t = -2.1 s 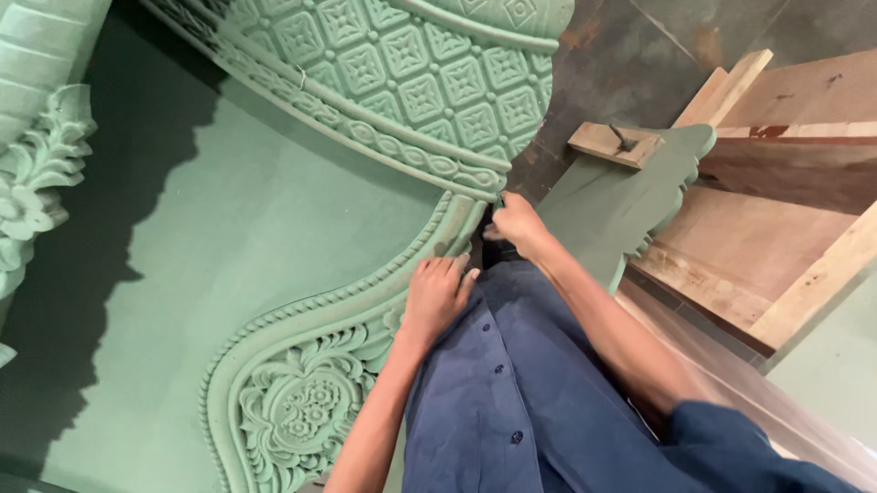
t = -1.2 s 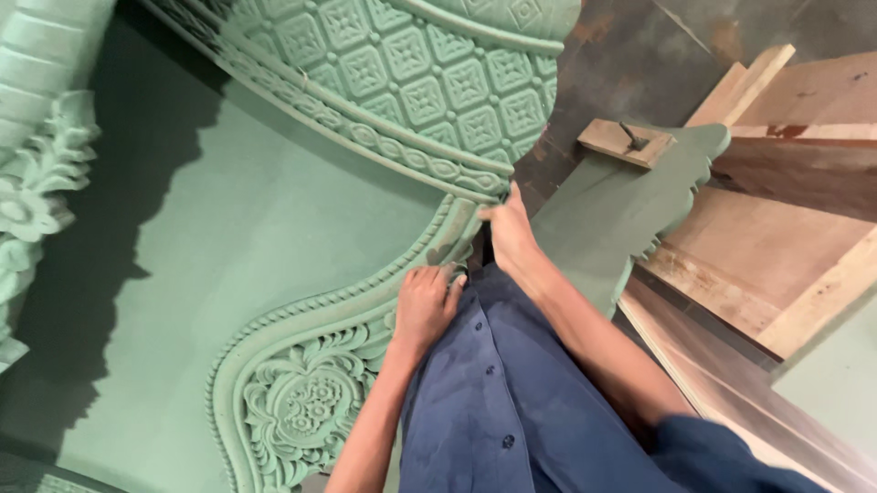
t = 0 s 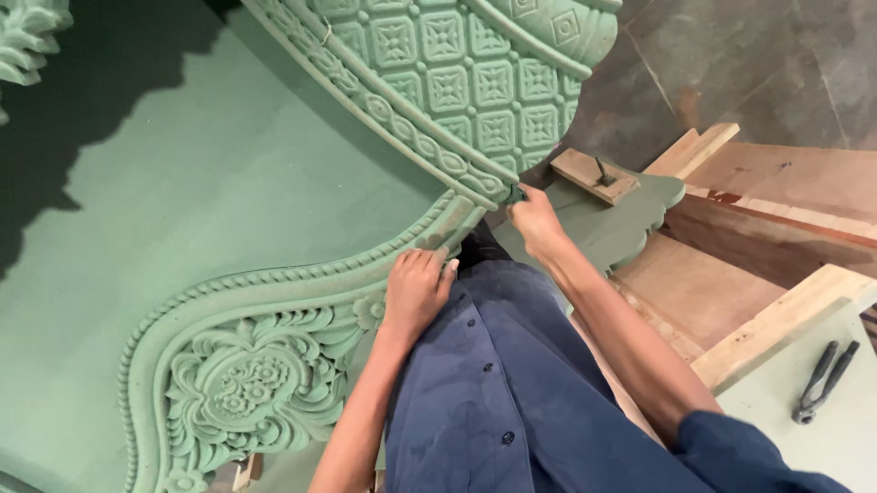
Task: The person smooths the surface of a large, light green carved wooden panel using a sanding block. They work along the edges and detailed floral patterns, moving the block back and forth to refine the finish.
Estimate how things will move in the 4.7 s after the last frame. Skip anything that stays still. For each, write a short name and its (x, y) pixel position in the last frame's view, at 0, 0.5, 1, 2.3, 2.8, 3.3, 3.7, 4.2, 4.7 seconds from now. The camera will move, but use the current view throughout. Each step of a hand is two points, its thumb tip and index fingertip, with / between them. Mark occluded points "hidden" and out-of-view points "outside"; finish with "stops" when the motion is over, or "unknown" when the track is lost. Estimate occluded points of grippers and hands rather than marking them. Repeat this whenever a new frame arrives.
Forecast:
green sanding block: (515, 194) (514, 196) (512, 198) (524, 190) (520, 200) (530, 190) (553, 206) (530, 210) (529, 201)
left hand: (459, 265)/(450, 252) (450, 262)/(442, 249) (448, 261)/(438, 249) (471, 256)/(457, 248) (503, 243)/(487, 222) (505, 228)/(495, 206) (536, 218)/(529, 213) (520, 189)/(507, 206) (490, 189)/(480, 202)
right hand: (511, 210)/(501, 194) (507, 217)/(496, 185) (519, 166)/(498, 158) (512, 188)/(502, 178) (513, 196)/(511, 175) (544, 173)/(536, 171) (572, 218)/(568, 202) (533, 199)/(525, 206) (531, 189)/(524, 189)

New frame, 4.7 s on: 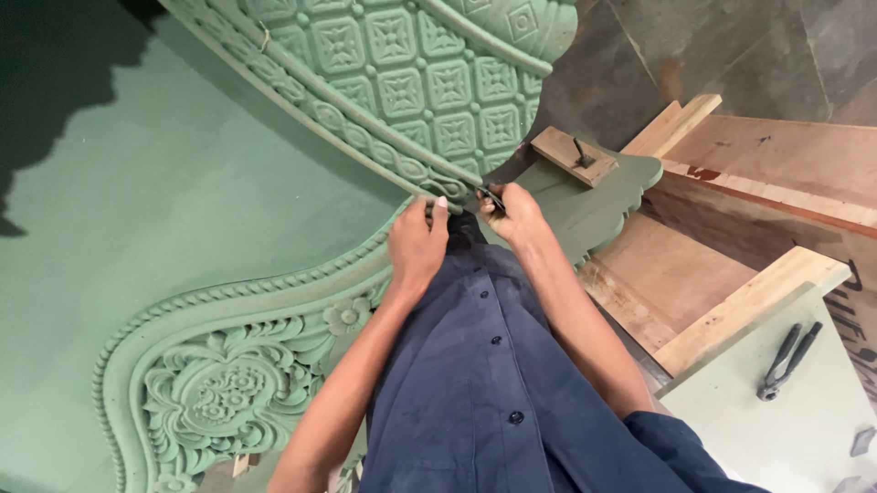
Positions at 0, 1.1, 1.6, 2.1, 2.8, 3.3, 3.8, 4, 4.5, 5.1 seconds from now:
green sanding block: (491, 200) (488, 192) (495, 180) (494, 180) (497, 172) (497, 176) (485, 178) hidden hidden hidden
left hand: (440, 201)/(432, 213) (463, 108)/(454, 77) (493, 66)/(482, 28) (493, 71)/(482, 37) (505, 70)/(491, 30) (502, 70)/(492, 30) (501, 69)/(491, 29) (501, 71)/(490, 31) (521, 92)/(530, 47) (515, 110)/(524, 64)
right hand: (492, 187)/(485, 188) (525, 155)/(487, 134) (527, 159)/(502, 148) (513, 160)/(496, 147) (526, 150)/(498, 137) (521, 152)/(504, 144) (525, 151)/(505, 146) (528, 145)/(505, 140) (540, 142)/(538, 118) (537, 124)/(535, 108)

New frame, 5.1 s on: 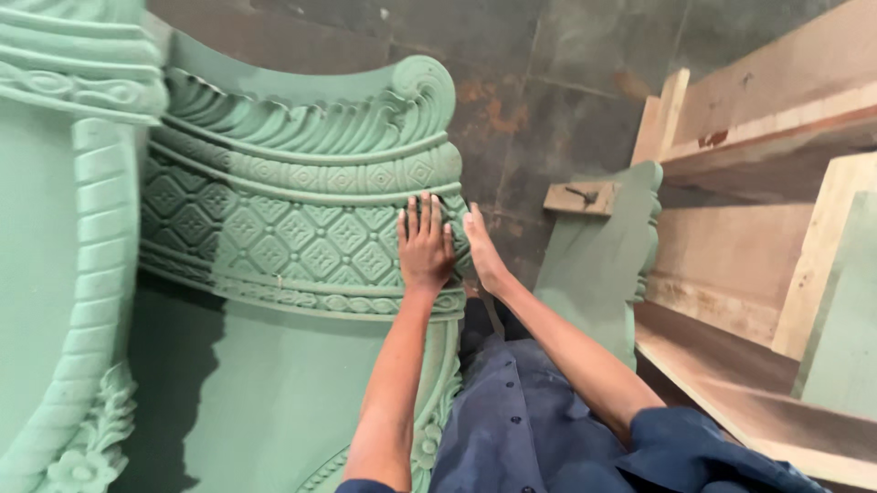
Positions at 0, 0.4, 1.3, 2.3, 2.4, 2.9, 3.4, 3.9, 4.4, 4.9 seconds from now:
green sanding block: hidden hidden (469, 216) (473, 250) (477, 247) (494, 236) hidden hidden hidden outside
left hand: (446, 228)/(432, 198) (446, 228)/(432, 200) (445, 227)/(429, 199) (445, 226)/(430, 198) (444, 223)/(429, 197) (447, 228)/(430, 199) (645, 426)/(738, 405) outside outside/(790, 421) outside
right hand: (470, 225)/(473, 210) (475, 228)/(467, 217) (469, 177)/(443, 190) (468, 210)/(448, 209) (467, 196)/(442, 201) (499, 235)/(492, 226) (506, 199)/(507, 191) (545, 97)/(546, 93) (619, 36)/(614, 26) outside

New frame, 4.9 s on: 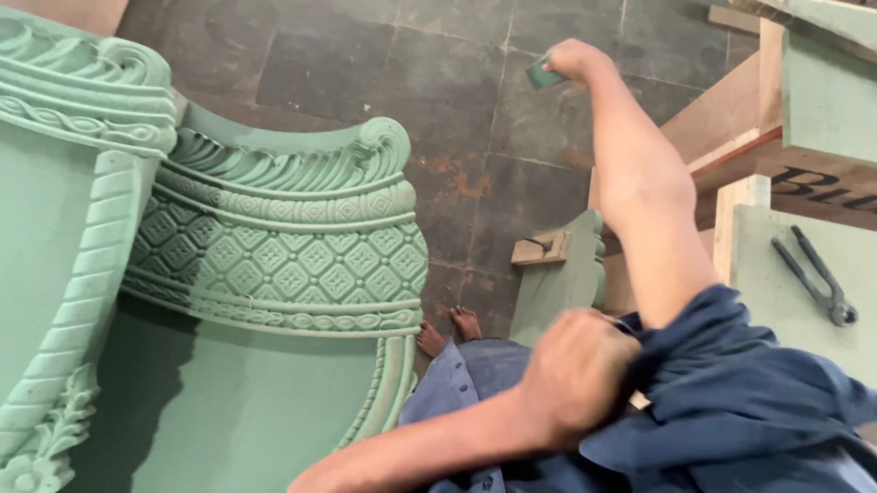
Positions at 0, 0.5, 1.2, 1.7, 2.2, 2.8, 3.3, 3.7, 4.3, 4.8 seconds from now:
green sanding block: (545, 74) hidden hidden hidden (625, 64) (615, 58) (619, 39) outside (379, 179) (323, 103)
left hand: (659, 393)/(648, 356) (616, 272)/(627, 282) (780, 299)/(770, 284) (789, 306)/(778, 279) (702, 380)/(718, 308) (687, 406)/(686, 370) (702, 384)/(680, 343) (670, 443)/(664, 397) (377, 165)/(398, 162) (319, 100)/(324, 103)
right hand: (545, 68)/(544, 70) (587, 55)/(587, 49) (601, 114)/(605, 107) (612, 104)/(612, 100) (633, 52)/(630, 48) (612, 51)/(621, 47) (616, 28)/(623, 35) outside (414, 214)/(398, 215) (368, 422)/(341, 416)

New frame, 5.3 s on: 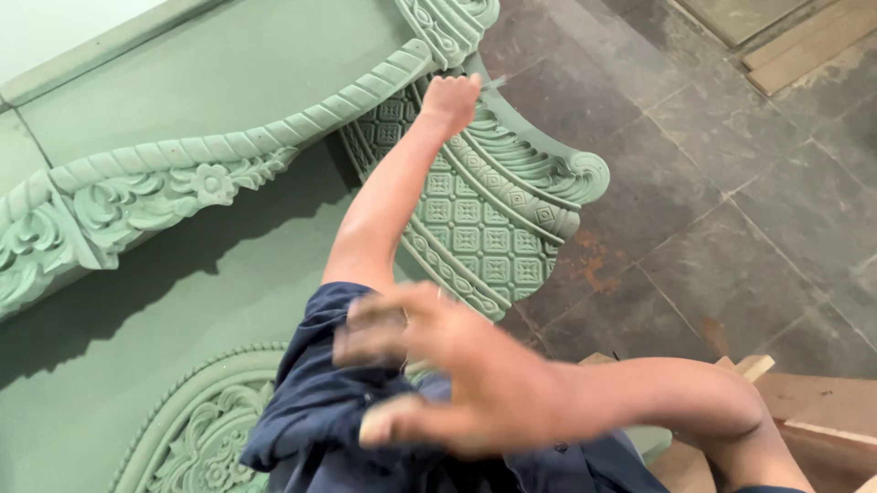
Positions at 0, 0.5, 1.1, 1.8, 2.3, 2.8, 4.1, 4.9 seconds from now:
green sanding block: (476, 73) (421, 110) hidden hidden hidden (561, 256) (547, 282) (582, 270)
left hand: (472, 98)/(476, 91) (390, 111)/(393, 105) (361, 11)/(354, 19) (448, 99)/(448, 93) (515, 174)/(518, 172) (559, 278)/(570, 255) (498, 336)/(513, 318) (566, 263)/(567, 263)
right hand: (357, 429)/(331, 332) (360, 380)/(353, 349) (425, 362)/(431, 329) (395, 343)/(426, 307) (370, 428)/(362, 402) (548, 277)/(559, 253) (544, 279)/(532, 285) (587, 282)/(588, 246)

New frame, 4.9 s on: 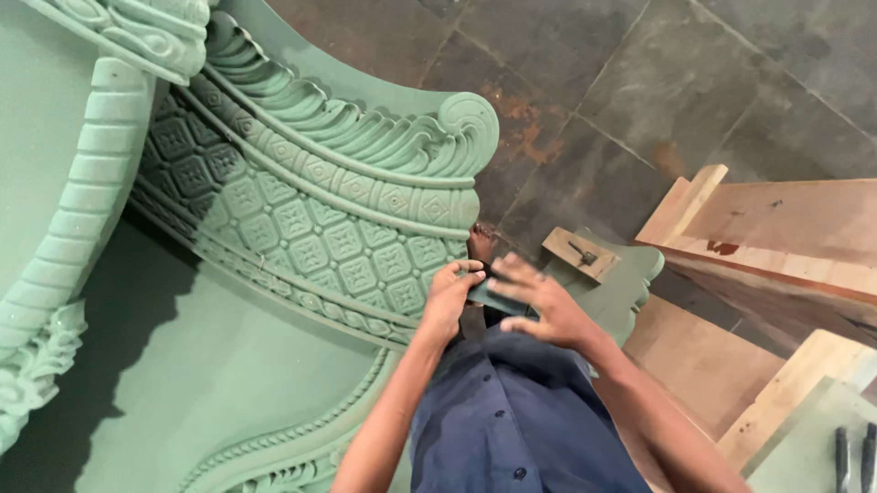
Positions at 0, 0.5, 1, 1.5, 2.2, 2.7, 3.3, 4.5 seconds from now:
green sanding block: (496, 294) (484, 236) (473, 245) (476, 237) (477, 228) (472, 228) (476, 197) (468, 198)
left hand: (479, 274)/(481, 268) (423, 203)/(412, 199) (435, 180)/(416, 167) (419, 183)/(404, 167) (411, 185)/(393, 166) (423, 180)/(399, 163) (441, 185)/(426, 157) (445, 192)/(428, 164)
right hand: (502, 326)/(489, 286) (489, 230)/(482, 215) (477, 219)/(475, 231) (476, 253)/(474, 239) (485, 206)/(473, 202) (480, 202)/(464, 198) (484, 169)/(463, 181) (463, 204)/(464, 187)

